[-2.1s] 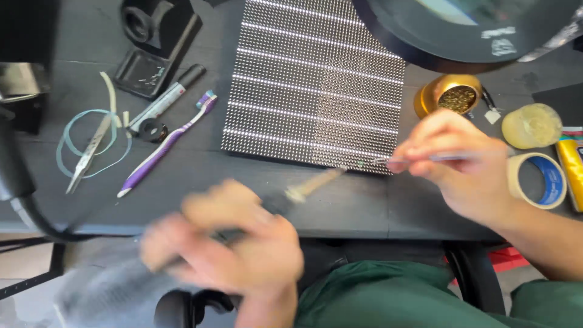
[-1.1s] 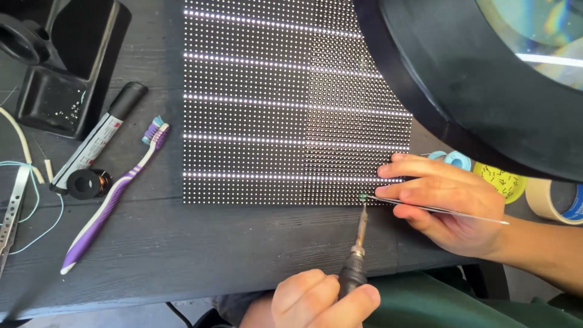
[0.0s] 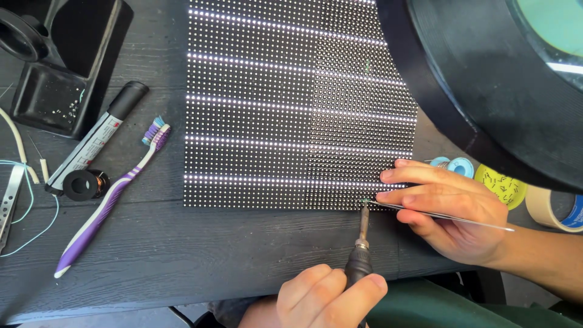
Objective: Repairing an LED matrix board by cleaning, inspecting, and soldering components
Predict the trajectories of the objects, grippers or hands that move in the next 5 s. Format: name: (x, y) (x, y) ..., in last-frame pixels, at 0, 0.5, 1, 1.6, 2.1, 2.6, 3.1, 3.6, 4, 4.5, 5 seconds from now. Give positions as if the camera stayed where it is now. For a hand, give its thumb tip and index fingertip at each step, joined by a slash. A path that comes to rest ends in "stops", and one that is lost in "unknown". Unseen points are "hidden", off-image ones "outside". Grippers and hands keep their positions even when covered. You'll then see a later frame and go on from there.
black-handled soldering iron: (358, 267) (359, 270) (362, 272) (363, 273) (363, 272) (363, 272) (363, 271) (363, 274) stops
left hand: (356, 293)/(374, 279) (358, 293)/(373, 286) (358, 291)/(378, 283) (360, 289)/(379, 288) (364, 284)/(381, 285) (362, 301)/(379, 288) (355, 307)/(376, 289) (351, 302)/(375, 291) (362, 303)/(382, 293) (355, 305)/(378, 289) (354, 323)/(378, 290)

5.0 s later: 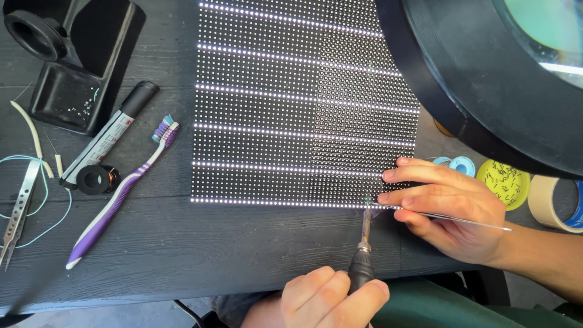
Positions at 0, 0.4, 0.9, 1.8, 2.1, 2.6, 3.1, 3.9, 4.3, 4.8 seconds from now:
left hand: (354, 313)/(378, 283) (356, 313)/(377, 284) (352, 312)/(373, 295) outside/(375, 287) (361, 321)/(383, 288) outside/(377, 289) (359, 323)/(378, 290) (365, 323)/(378, 284) outside/(380, 281) outside/(380, 284)

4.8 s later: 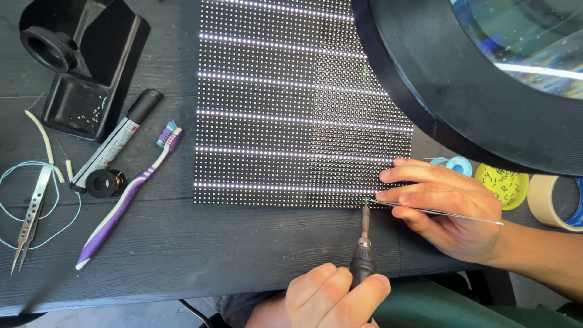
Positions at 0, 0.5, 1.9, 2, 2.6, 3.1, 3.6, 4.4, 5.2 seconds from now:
black-handled soldering iron: (363, 264) (365, 266) (292, 186) (291, 186) (290, 184) (287, 187) (273, 195) (260, 240) (351, 280)
curved-tip silver tweezers: (436, 212) (438, 213) (390, 232) (410, 242) (395, 238) (434, 228) (450, 224) (467, 229) (455, 223)
left hand: (364, 325)/(378, 281) outside/(378, 286) (292, 244)/(304, 233) (289, 243)/(303, 234) (286, 240)/(303, 232) (284, 240)/(294, 238) (287, 259)/(274, 257) outside/(176, 325) outside/(359, 299)
right hand: (401, 213)/(404, 199) (403, 213)/(404, 202) (379, 231)/(366, 202) (378, 240)/(363, 203) (378, 228)/(366, 207) (409, 205)/(394, 206) (434, 233)/(423, 212) (466, 237)/(436, 207) (453, 233)/(422, 211)

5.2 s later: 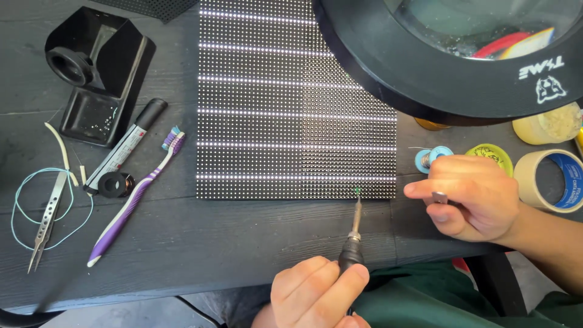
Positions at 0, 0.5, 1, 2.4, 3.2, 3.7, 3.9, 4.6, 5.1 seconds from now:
black-handled soldering iron: (351, 257) (352, 255) (342, 265) (46, 95) stops
curved-tip silver tweezers: (443, 199) (438, 208) (450, 193) (401, 262) (385, 252) (397, 244) stops
purple and white toothbrush: (138, 194) (138, 194) (138, 194) (138, 194) (40, 221) (286, 165) (299, 160) (301, 153) (302, 162)
left hand: (348, 320)/(358, 271) (355, 316)/(360, 272) (336, 298)/(349, 280) (139, 220)/(114, 212) (69, 261)/(63, 245) (309, 150)/(272, 162) (319, 138)/(285, 157) (319, 134)/(293, 148) (320, 140)/(295, 154)
right hand: (441, 207)/(412, 191) (429, 213)/(409, 195) (445, 208)/(415, 186) (392, 277)/(415, 254) (382, 265)/(397, 246) (381, 255)/(403, 237) (382, 253)/(410, 238) (384, 255)/(411, 239) (384, 252)/(407, 236)

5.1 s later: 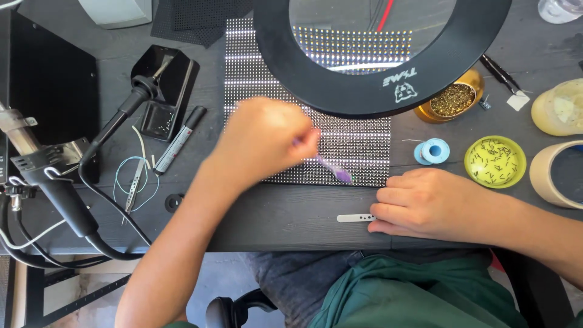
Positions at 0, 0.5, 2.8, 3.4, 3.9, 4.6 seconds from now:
purple and white toothbrush: (307, 150) (315, 157) (204, 171) stops
left hand: (313, 131)/(291, 142) (314, 126)/(293, 141) (361, 279)/(355, 293) (338, 259)/(339, 247) (343, 257)/(339, 244) (334, 265)/(328, 254)
right hand: (367, 227)/(390, 215) (365, 226)/(391, 216) (378, 286)/(383, 237) (392, 254)/(420, 210) outside (562, 179)/(574, 180)

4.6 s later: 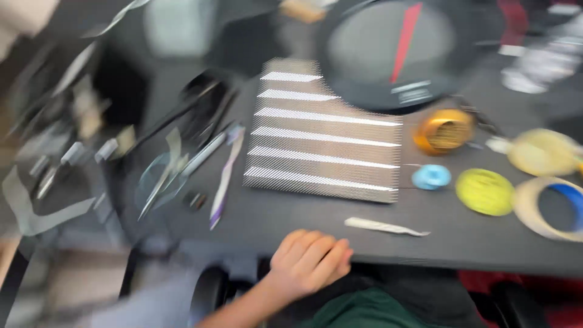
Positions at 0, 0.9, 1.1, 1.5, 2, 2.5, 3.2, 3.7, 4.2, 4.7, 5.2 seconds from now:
small black spool of copper wire: (195, 200) (195, 200) (198, 200) (358, 213) (356, 206) (358, 215) (357, 216) (355, 213) (349, 207) (353, 215) (351, 214)
left hand: (349, 253)/(345, 244) (203, 200)/(188, 193) (203, 202)/(190, 195) (369, 263)/(369, 254) (336, 231)/(329, 159) (340, 241)/(348, 188) (330, 206)/(339, 203) (332, 218)/(335, 213) (335, 225)/(339, 218) (340, 224)/(343, 216) (345, 217)/(343, 215)

